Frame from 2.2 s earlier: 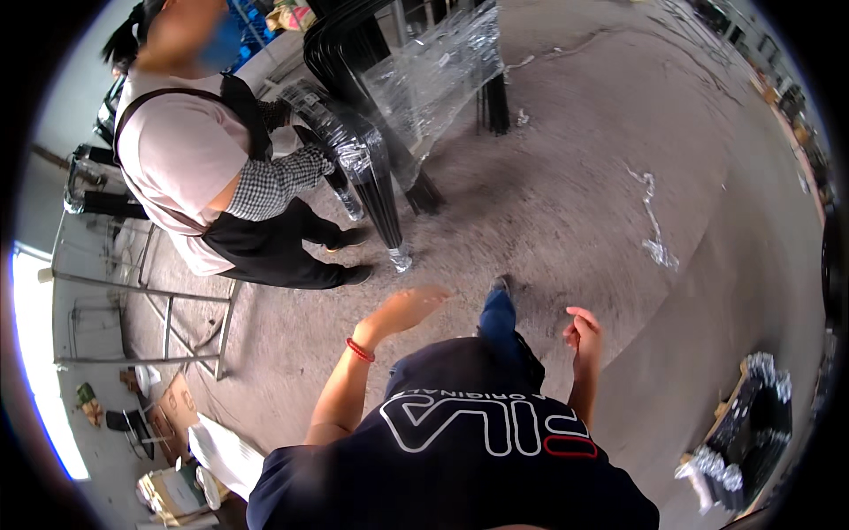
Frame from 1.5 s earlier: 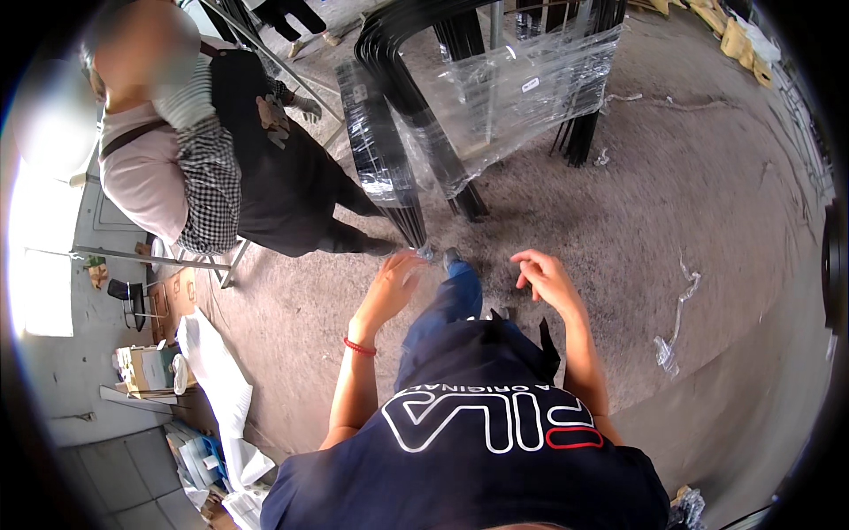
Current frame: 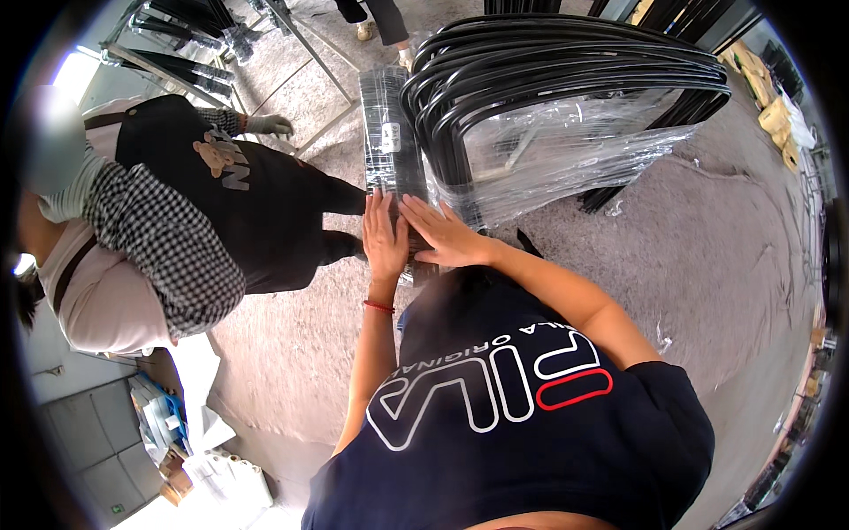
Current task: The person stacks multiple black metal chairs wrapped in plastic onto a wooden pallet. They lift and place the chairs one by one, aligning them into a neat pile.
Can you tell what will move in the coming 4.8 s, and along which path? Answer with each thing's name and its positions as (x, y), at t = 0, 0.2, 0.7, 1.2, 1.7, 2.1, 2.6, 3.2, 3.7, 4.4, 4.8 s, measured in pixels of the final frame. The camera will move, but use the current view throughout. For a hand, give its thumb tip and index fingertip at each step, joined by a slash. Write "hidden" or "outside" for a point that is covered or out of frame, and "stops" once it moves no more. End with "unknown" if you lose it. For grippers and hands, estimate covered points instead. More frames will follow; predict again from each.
plastic-wrapped bundle of black U-shaped metal chair frames: (394, 152) (388, 152) (395, 153) (417, 167) (415, 160) (416, 163) (410, 170) (325, 190) (314, 201) (305, 182) (277, 212)
left hand: (400, 218)/(388, 194) (395, 218)/(383, 194) (407, 222)/(394, 202) (433, 233)/(423, 213) (434, 227)/(421, 207) (430, 228)/(419, 210) (423, 230)/(405, 209) (316, 251)/(306, 252) (297, 271)/(296, 267) (306, 283)/(298, 275) (341, 300)/(343, 294)
right hand: (419, 258)/(406, 206) (414, 256)/(401, 207) (421, 262)/(403, 214) (445, 266)/(428, 226) unknown

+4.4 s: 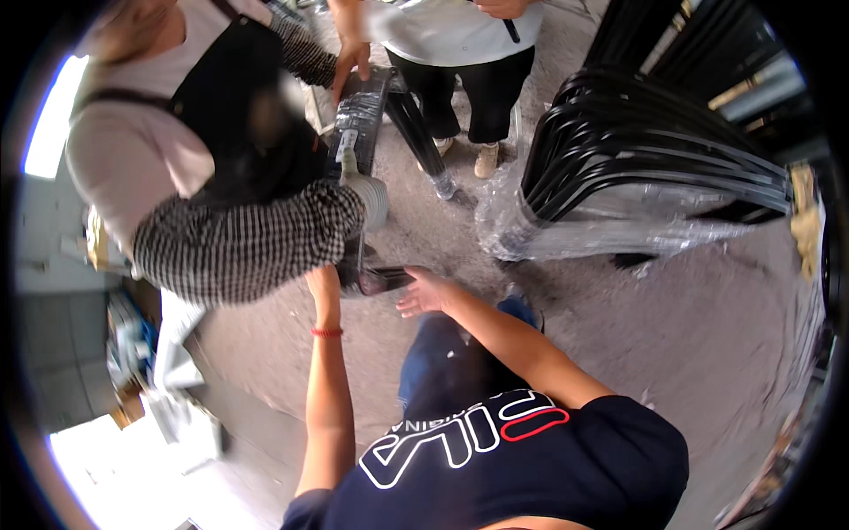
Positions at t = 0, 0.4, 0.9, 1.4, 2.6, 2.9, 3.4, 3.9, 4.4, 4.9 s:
plastic-wrapped bundle of black U-shaped metal chair frames: (356, 146) (317, 171) (310, 142) (321, 217) (359, 485) (379, 526) outside outside outside outside
left hand: (324, 258)/(318, 245) (364, 293)/(368, 287) (383, 301)/(375, 297) (355, 316)/(350, 313) (331, 493)/(340, 481) (363, 523)/(375, 508) outside outside outside outside
right hand: (402, 265)/(409, 289) (374, 277)/(368, 278) (423, 335)/(411, 326) (434, 450)/(431, 440) (370, 488)/(384, 484) outside outside outside outside outside

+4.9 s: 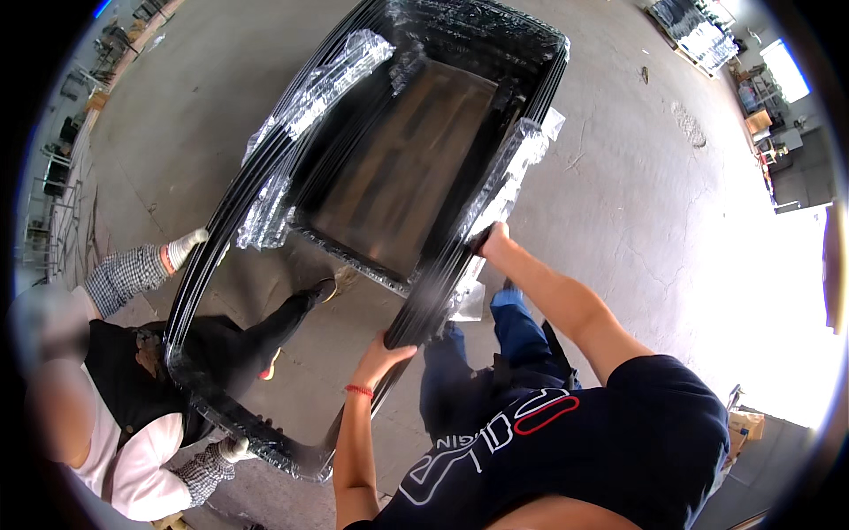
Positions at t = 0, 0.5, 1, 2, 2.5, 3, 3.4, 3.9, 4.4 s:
plastic-wrapped bundle of black U-shaped metal chair frames: (424, 302) (449, 178) (464, 164) (465, 169) (466, 173) (464, 164) stops
left hand: (412, 349)/(395, 333) (428, 181)/(418, 196) (451, 154)/(446, 168) (451, 165)/(448, 173) (448, 165)/(444, 171) (448, 168)/(442, 177) (447, 169)/(445, 182) (445, 171)/(441, 186) (452, 188)/(440, 181)
right hand: (489, 221)/(469, 212) (482, 120)/(469, 121) (485, 114)/(482, 109) (480, 108)/(480, 110) (480, 108)/(484, 115) (484, 141)/(466, 135) (481, 143)/(465, 139) (478, 144)/(462, 138) (481, 132)/(468, 132)

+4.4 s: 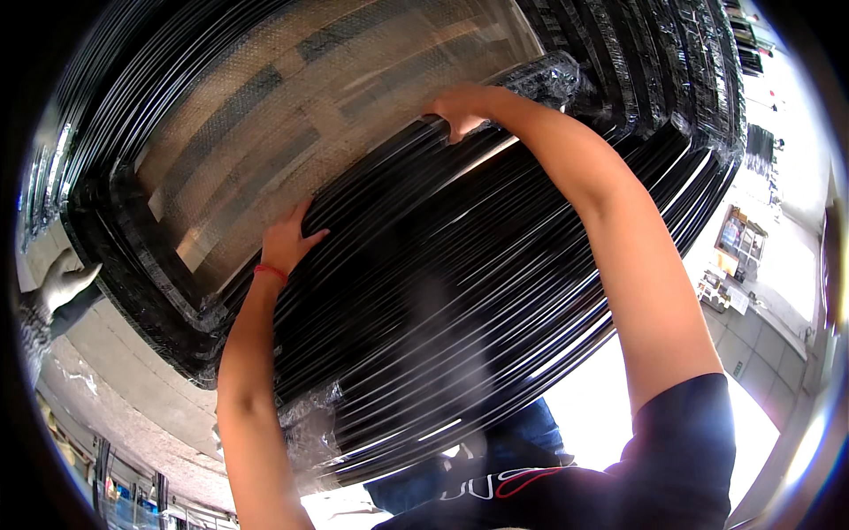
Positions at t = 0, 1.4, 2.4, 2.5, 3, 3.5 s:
plastic-wrapped bundle of black U-shaped metal chair frames: (371, 179) (325, 229) (297, 259) (288, 261) (293, 246) (212, 296)
left hand: (325, 230)/(310, 198) (266, 330)/(261, 316) (224, 325)/(228, 322) (228, 339)/(233, 336) (240, 378)/(242, 374) (148, 322)/(151, 314)
right hand: (455, 141)/(430, 118) (482, 308)/(490, 296) (540, 271)/(539, 267) (554, 274)/(550, 269) (533, 269)/(531, 258) (203, 320)/(209, 308)

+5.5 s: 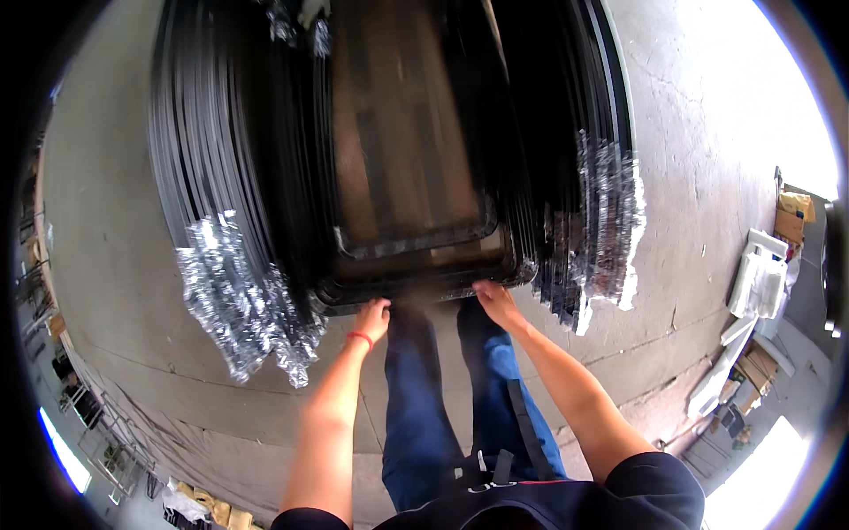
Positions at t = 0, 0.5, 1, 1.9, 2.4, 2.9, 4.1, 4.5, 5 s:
left hand: (386, 311)/(387, 304) (386, 420)/(384, 404) (484, 457)/(486, 434) unknown
right hand: (481, 288)/(477, 283) (556, 346)/(546, 344) (507, 439)/(489, 421) unknown

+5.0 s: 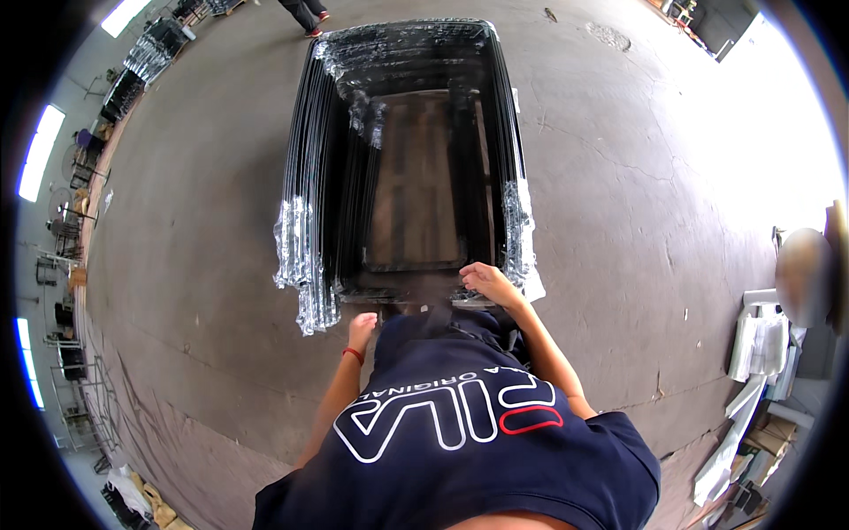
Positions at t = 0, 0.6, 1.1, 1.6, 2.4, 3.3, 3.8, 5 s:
left hand: (374, 321)/(375, 317) (366, 356)/(368, 352) (342, 338)/(342, 331) (281, 358)/(285, 343) (254, 351)/(259, 339) (158, 301)/(161, 294) (138, 211)/(141, 207) (154, 110)/(156, 110)
right hand: (467, 277)/(461, 273) (460, 278)/(453, 274) (391, 291)/(387, 289) (282, 338)/(282, 327) (274, 323)/(276, 319) (184, 264)/(188, 261) (153, 169)/(157, 169) (177, 63)/(178, 65)

